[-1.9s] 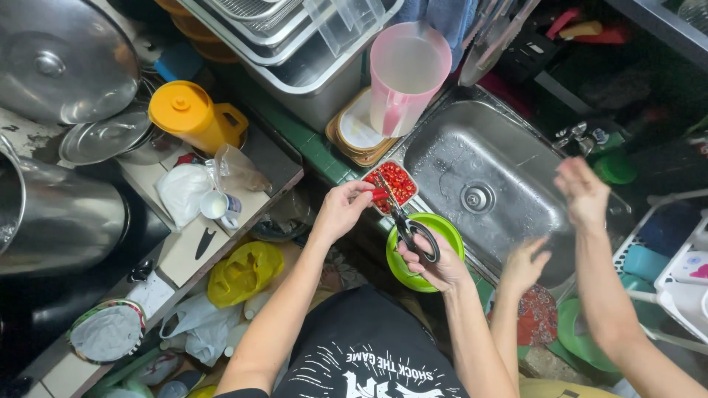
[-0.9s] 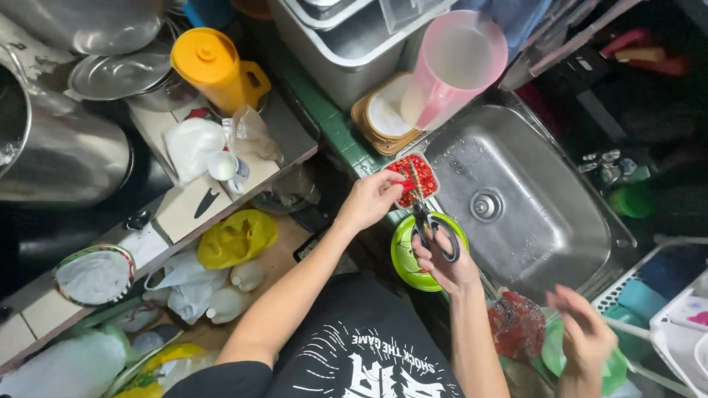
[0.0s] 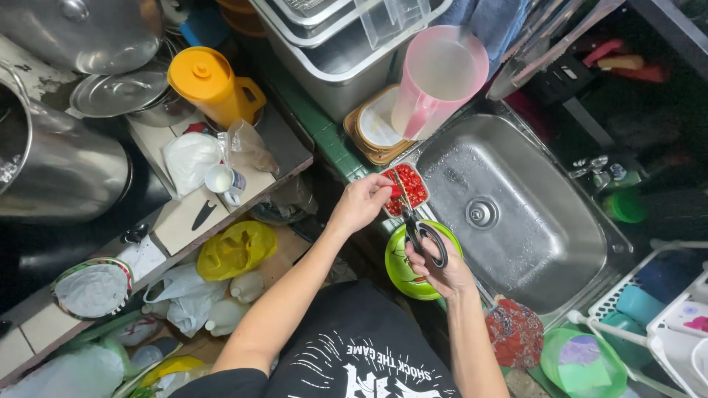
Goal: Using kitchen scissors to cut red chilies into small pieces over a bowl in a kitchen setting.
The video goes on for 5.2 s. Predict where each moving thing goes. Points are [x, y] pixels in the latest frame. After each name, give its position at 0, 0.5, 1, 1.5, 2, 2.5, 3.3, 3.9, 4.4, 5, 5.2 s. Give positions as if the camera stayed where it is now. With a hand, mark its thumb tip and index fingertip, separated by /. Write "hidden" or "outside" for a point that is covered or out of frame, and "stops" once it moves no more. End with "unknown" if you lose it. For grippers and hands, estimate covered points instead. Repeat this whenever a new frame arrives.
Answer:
right hand: [421, 240]/[421, 239] [437, 231]/[419, 234] [425, 232]/[408, 228] [426, 232]/[411, 238] [419, 234]/[410, 223] [421, 235]/[408, 221] [417, 234]/[407, 220] [426, 235]/[411, 218] [421, 233]/[407, 216] [414, 243]/[408, 221] [414, 243]/[408, 221]

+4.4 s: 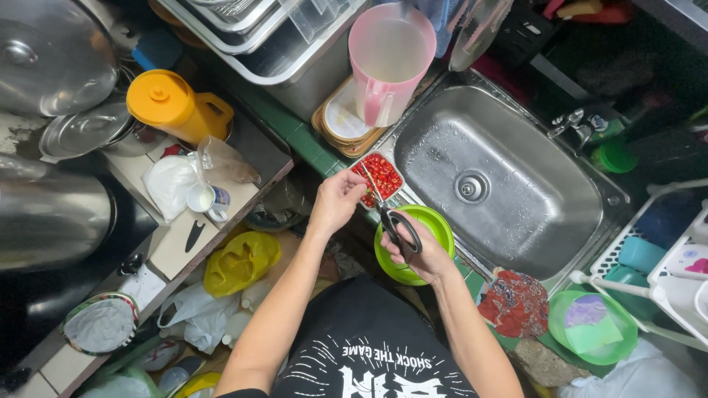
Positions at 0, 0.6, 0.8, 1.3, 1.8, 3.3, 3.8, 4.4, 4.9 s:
black-handled kitchen scissors: [386, 213] [386, 214] [386, 215] [390, 212] [389, 209] [394, 210] [423, 210] [461, 240] [470, 251]
bunch of red chilies: [366, 189] [363, 185] [361, 183] [369, 187] [370, 185] [339, 186] hidden hidden hidden
left hand: [363, 187]/[365, 182] [360, 185]/[362, 186] [357, 183]/[360, 183] [367, 188]/[368, 187] [368, 187]/[370, 186] [337, 190]/[335, 189] [259, 232]/[255, 223] [390, 200]/[387, 163] [409, 240]/[411, 220]
right hand: [395, 225]/[383, 209] [390, 235]/[385, 213] [390, 236]/[385, 214] [399, 224]/[387, 208] [397, 226]/[388, 208] [402, 227]/[392, 209] [435, 234]/[430, 230] [467, 264]/[463, 239] [477, 274]/[467, 248]

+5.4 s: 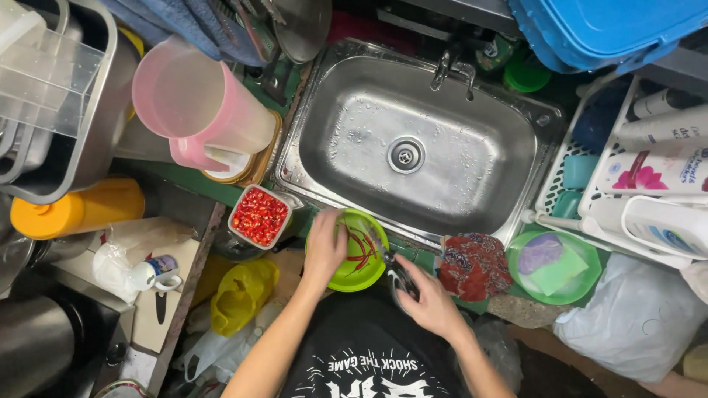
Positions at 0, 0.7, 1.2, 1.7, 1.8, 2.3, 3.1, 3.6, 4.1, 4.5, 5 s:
black-handled kitchen scissors: [391, 263] [447, 262] [465, 272] [472, 284] [473, 284] [482, 289] [494, 296] [493, 298] [493, 311] [485, 301] [489, 305]
left hand: [339, 226]/[344, 213] [304, 170]/[282, 157] unknown
right hand: [398, 292]/[396, 254] [444, 288]/[454, 254] [461, 300]/[470, 264] [468, 318]/[474, 279] [468, 318]/[475, 280] [475, 320]/[485, 282] [487, 327]/[496, 295] [487, 329]/[496, 296] [485, 338]/[496, 304] [477, 334]/[488, 296] [480, 337]/[490, 300]

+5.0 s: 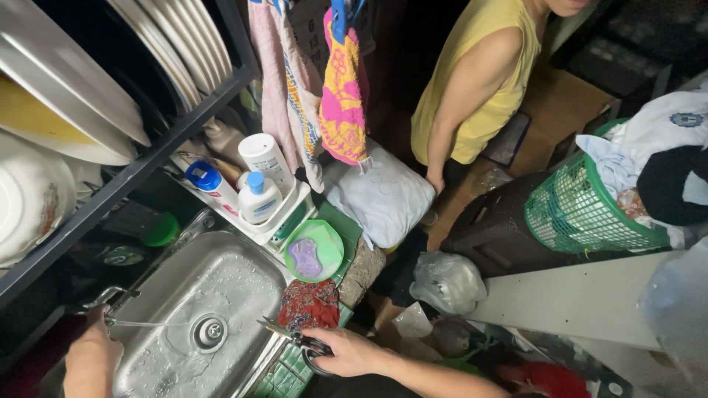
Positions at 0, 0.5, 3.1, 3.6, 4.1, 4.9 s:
black-handled kitchen scissors: [299, 339] [297, 344] [264, 370] [262, 374] [266, 381] [270, 379]
left hand: [109, 350]/[101, 303] [106, 392]/[104, 355] unknown
right hand: [319, 358]/[300, 333] [313, 357]/[295, 335] [289, 382]/[268, 361] [284, 387]/[264, 362] [286, 387]/[264, 368] [293, 387]/[270, 368]

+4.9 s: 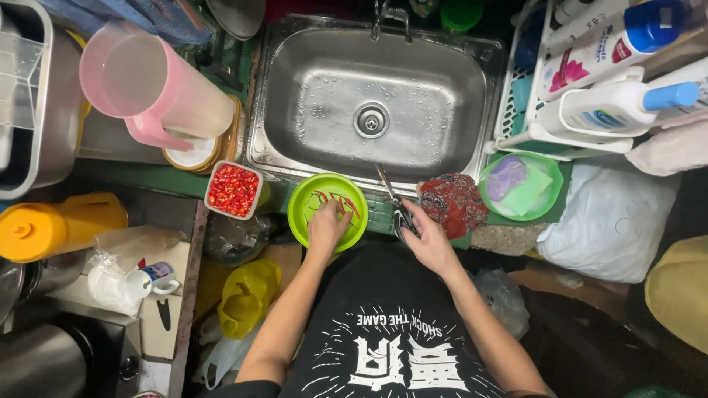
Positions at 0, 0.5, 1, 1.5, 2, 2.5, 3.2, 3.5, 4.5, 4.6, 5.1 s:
black-handled kitchen scissors: [398, 207] [391, 209] [323, 238] [261, 217] [263, 205] [266, 204] [260, 205] [266, 210] [253, 213] [253, 212] [260, 208]
bunch of red chilies: [341, 206] [326, 208] [258, 215] [220, 214] [214, 200] [210, 199] [224, 206] [214, 205] [200, 207] [199, 205] [213, 198]
left hand: [348, 214]/[341, 212] [329, 218]/[321, 203] [258, 224]/[254, 216] [220, 222]/[216, 210] [211, 207]/[209, 196] [207, 204]/[203, 194] [220, 208]/[220, 196] [220, 210]/[218, 199] [205, 208]/[208, 204] [204, 207]/[206, 203] [218, 201]/[216, 193]
right hand: [404, 231]/[405, 201] [397, 228]/[397, 201] [343, 261]/[327, 233] [274, 228]/[265, 213] [272, 215]/[265, 200] [275, 207]/[265, 199] [271, 217]/[265, 202] [279, 215]/[269, 206] [263, 230]/[260, 210] [265, 223]/[264, 213] [269, 219]/[265, 204]

